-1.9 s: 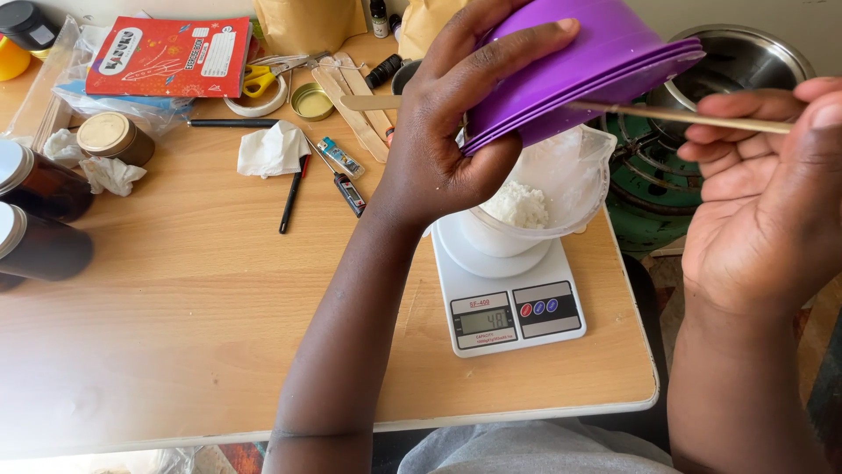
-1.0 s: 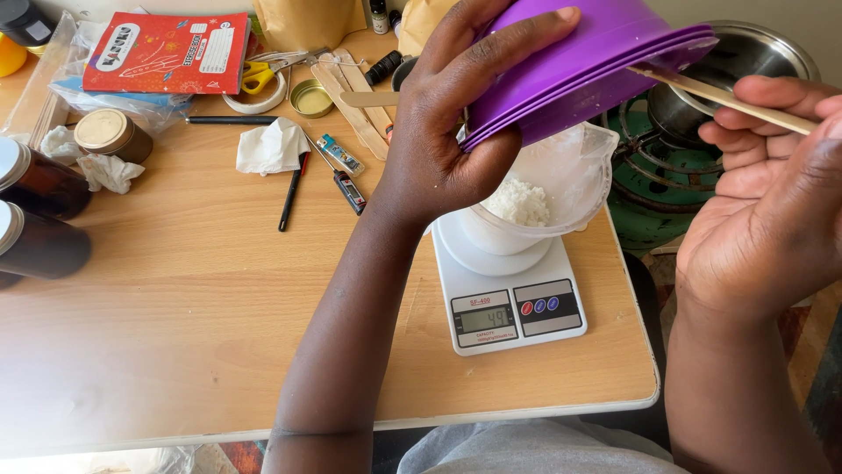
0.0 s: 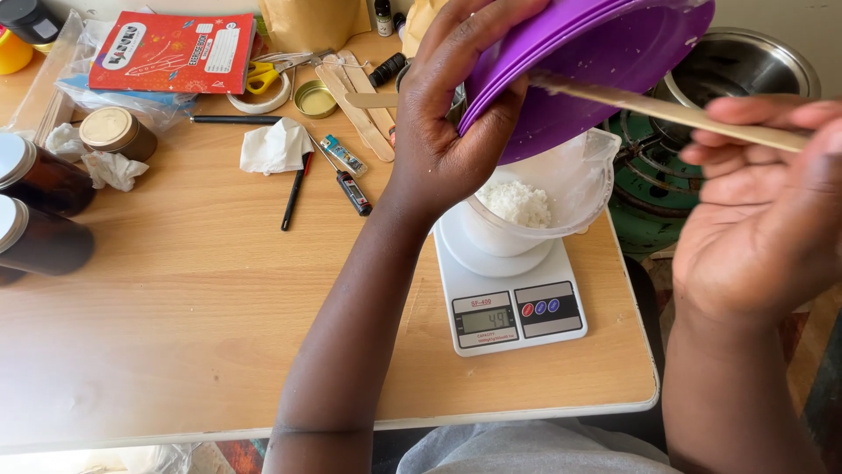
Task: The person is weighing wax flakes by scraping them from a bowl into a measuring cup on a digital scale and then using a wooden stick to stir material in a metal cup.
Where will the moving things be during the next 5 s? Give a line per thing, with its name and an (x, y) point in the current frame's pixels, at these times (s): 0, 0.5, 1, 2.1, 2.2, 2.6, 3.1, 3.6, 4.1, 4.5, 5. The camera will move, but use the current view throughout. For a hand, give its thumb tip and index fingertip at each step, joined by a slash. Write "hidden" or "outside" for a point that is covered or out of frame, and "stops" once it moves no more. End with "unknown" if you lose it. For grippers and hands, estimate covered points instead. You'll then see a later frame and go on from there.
purple plastic bowl (inner): (595, 66) (548, 59) (577, 63) (581, 53) (579, 53) (571, 50) (578, 56) (459, 42) (245, 177) (348, 316) (352, 329)
purple plastic bowl (outer): (546, 29) hidden hidden (528, 25) (508, 27) (521, 26) (562, 36) (444, 192) (381, 275) (349, 317) (353, 327)
flat wooden stick: (684, 115) (722, 74) (671, 140) (735, 87) (716, 97) (684, 120) (700, 138) (694, 179) (735, 187) (610, 306) (437, 309)
left hand: (506, 76)/(533, 4) (464, 32)/outside (491, 42)/outside (492, 80)/outside (489, 67)/outside (488, 77)/outside (488, 94)/(522, 9) (399, 34)/outside (188, 226)/(183, 183) (304, 336)/(300, 322) (302, 366)/(280, 331)
right hand: (828, 139)/(790, 120) outside/(806, 77) (724, 135)/(666, 125) (826, 154)/(786, 124) (804, 120)/(756, 112) (767, 119)/(727, 116) (751, 138)/(735, 131) (714, 163)/(711, 159) (834, 198)/(802, 176) (682, 312)/(654, 298) (429, 327)/(430, 285)

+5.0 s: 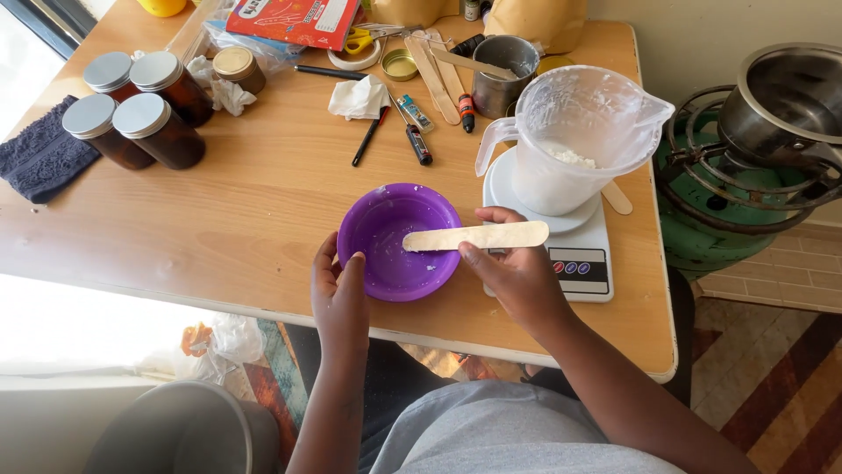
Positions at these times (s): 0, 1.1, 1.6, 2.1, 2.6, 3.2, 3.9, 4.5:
purple plastic bowl (inner): (399, 242) (405, 242) (409, 244) (410, 248) (375, 241) (271, 236) (289, 237) (375, 250)
purple plastic bowl (outer): (399, 248) (404, 250) (407, 252) (409, 255) (443, 254) (404, 252) stops
flat wooden stick: (475, 237) (482, 238) (487, 234) (488, 239) (469, 241) (325, 278) (307, 317) (379, 333)
left hand: (354, 256)/(340, 233) (364, 262)/(342, 235) (365, 264)/(354, 250) (350, 264)/(353, 260) (304, 248)/(296, 247) (219, 258)/(226, 246) (244, 253)/(254, 246) (303, 246)/(301, 248)
right hand: (465, 248)/(473, 218) (460, 250)/(460, 232) (466, 253)/(464, 246) (464, 262)/(462, 246) (460, 264)/(449, 220) (461, 248)/(462, 224) (456, 255)/(457, 228) (442, 274)/(457, 201)

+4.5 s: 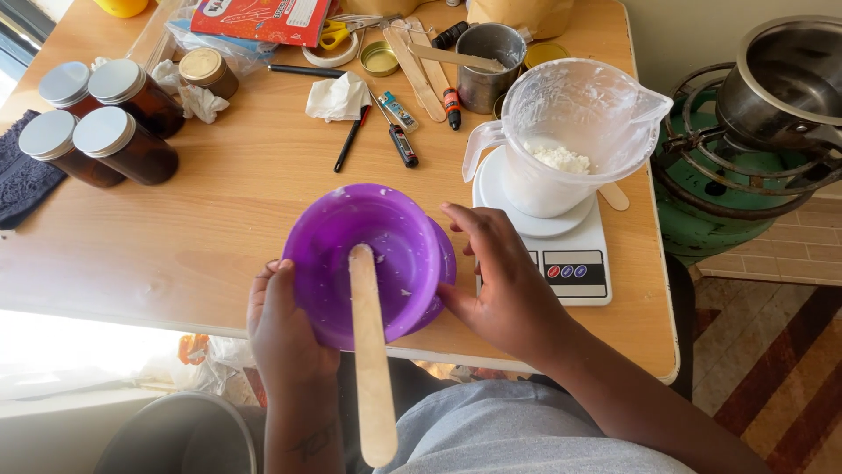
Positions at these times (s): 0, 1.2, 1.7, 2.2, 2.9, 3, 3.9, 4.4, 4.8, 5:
purple plastic bowl (inner): (362, 266) (377, 256) (367, 255) (228, 140) (249, 95) (257, 102) (227, 91) stops
purple plastic bowl (outer): (445, 267) (381, 260) (370, 260) (243, 166) (254, 121) (260, 114) (234, 110) stops
flat wooden stick: (371, 353) (391, 320) (448, 330) (573, 310) (573, 299) (576, 295) (311, 148) (240, 119) stops
left hand: (284, 267)/(283, 269) (327, 275)/(320, 255) (315, 280)/(311, 261) (200, 172)/(189, 151) (280, 123)/(225, 124) (290, 122)/(221, 137) (212, 146)/(227, 147) (204, 161)/(238, 136) (299, 154)/(317, 138) (464, 105)/(420, 56)
right hand: (433, 289)/(444, 213) (489, 360)/(470, 351) (487, 356)/(455, 346) (629, 365)/(617, 340) (645, 345)/(626, 323) (651, 343)/(633, 318) (325, 199)/(318, 159) (282, 219)/(282, 165) (545, 385)/(504, 384) (652, 376)/(594, 358)

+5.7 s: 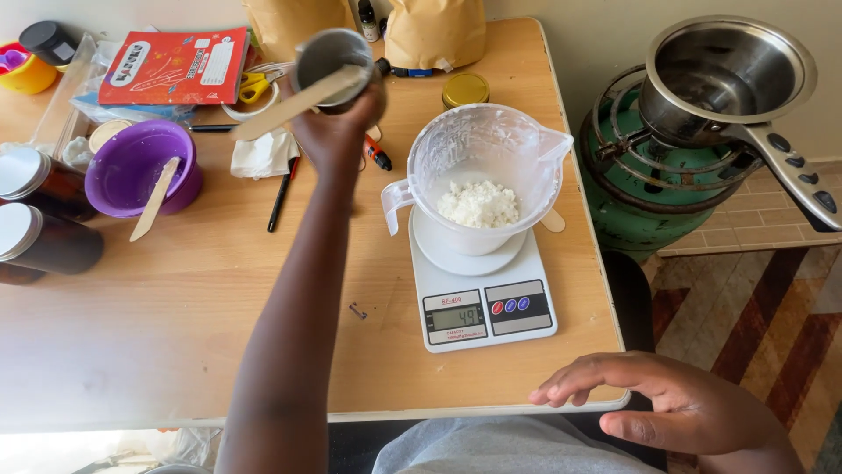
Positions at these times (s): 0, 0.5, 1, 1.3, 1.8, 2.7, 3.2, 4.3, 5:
small metal cup with handle: (335, 71) (287, 330) (440, 362) (454, 361) (436, 367) (454, 367) (453, 367) (367, 357) (368, 355)
flat wooden stick: (297, 104) (185, 391) (398, 435) (430, 410) (583, 355) (551, 393) (533, 330) (573, 229) (613, 212)
left hand: (374, 91)/(305, 57) (331, 365)/(258, 286) (418, 373)/(409, 324) (434, 367)/(416, 315) (467, 408)/(387, 320) (480, 411)/(414, 320) (479, 414)/(412, 319) (411, 395)/(334, 317) (411, 388)/(332, 315)
right hand: (607, 422)/(551, 400) (511, 456)/(486, 428) outside/(392, 466) outside (633, 362)/(624, 319) (598, 405)/(597, 372) (600, 306)/(581, 287) (601, 249)/(583, 222) (658, 236)/(662, 205)

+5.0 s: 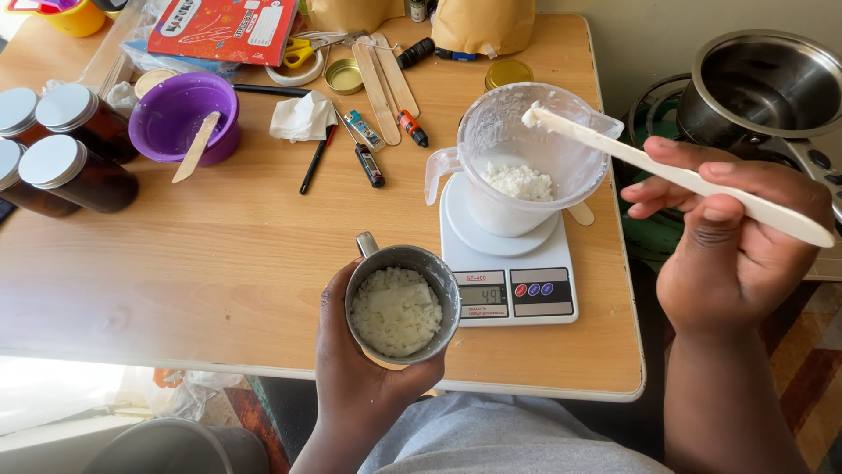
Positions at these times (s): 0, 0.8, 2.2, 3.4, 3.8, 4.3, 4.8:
small metal cup with handle: (403, 305) (411, 310) (454, 334) (452, 297) (401, 291) (411, 293) (418, 298)
flat wooden stick: (678, 175) (663, 163) (578, 357) (662, 183) (679, 163) (691, 165) (695, 169)
left hand: (441, 343)/(371, 264) (445, 350)/(381, 269) (481, 373)/(413, 284) (478, 343)/(410, 253) (438, 328)/(373, 257) (444, 328)/(381, 258) (449, 333)/(389, 262)
right hand: (720, 202)/(724, 177) (813, 189)/(757, 189) (619, 362)/(574, 352) (775, 161)/(734, 168) (758, 168)/(728, 150) (788, 174)/(752, 155) (796, 194)/(767, 166)

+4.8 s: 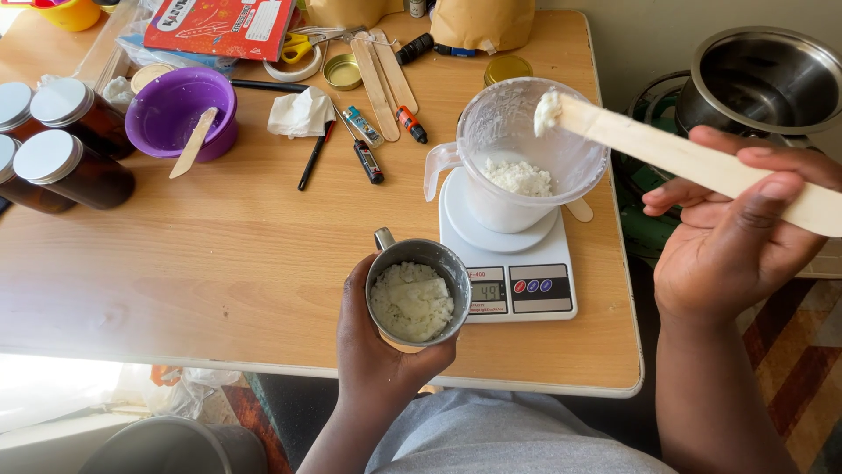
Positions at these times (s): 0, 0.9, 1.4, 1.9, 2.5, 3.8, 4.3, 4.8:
small metal cup with handle: (418, 294) (407, 291) (426, 300) (412, 296) (401, 298) (384, 296) (252, 150) (257, 118)
flat wooden stick: (697, 163) (704, 157) (647, 297) (601, 372) (632, 371) (443, 249) (258, 83) (244, 54)
left hand: (450, 328)/(390, 258) (440, 328)/(378, 259) (453, 339)/(396, 261) (437, 344)/(373, 262) (437, 337)/(374, 268) (404, 331)/(357, 261) (286, 146)/(217, 152) (303, 119)/(245, 150)
right hand: (798, 187)/(768, 160) outside/(807, 163) (782, 334)/(714, 301) (671, 440)/(610, 406) (762, 448)/(656, 388) (584, 366)/(551, 299) (553, 344)/(525, 336) (596, 300)/(588, 291)

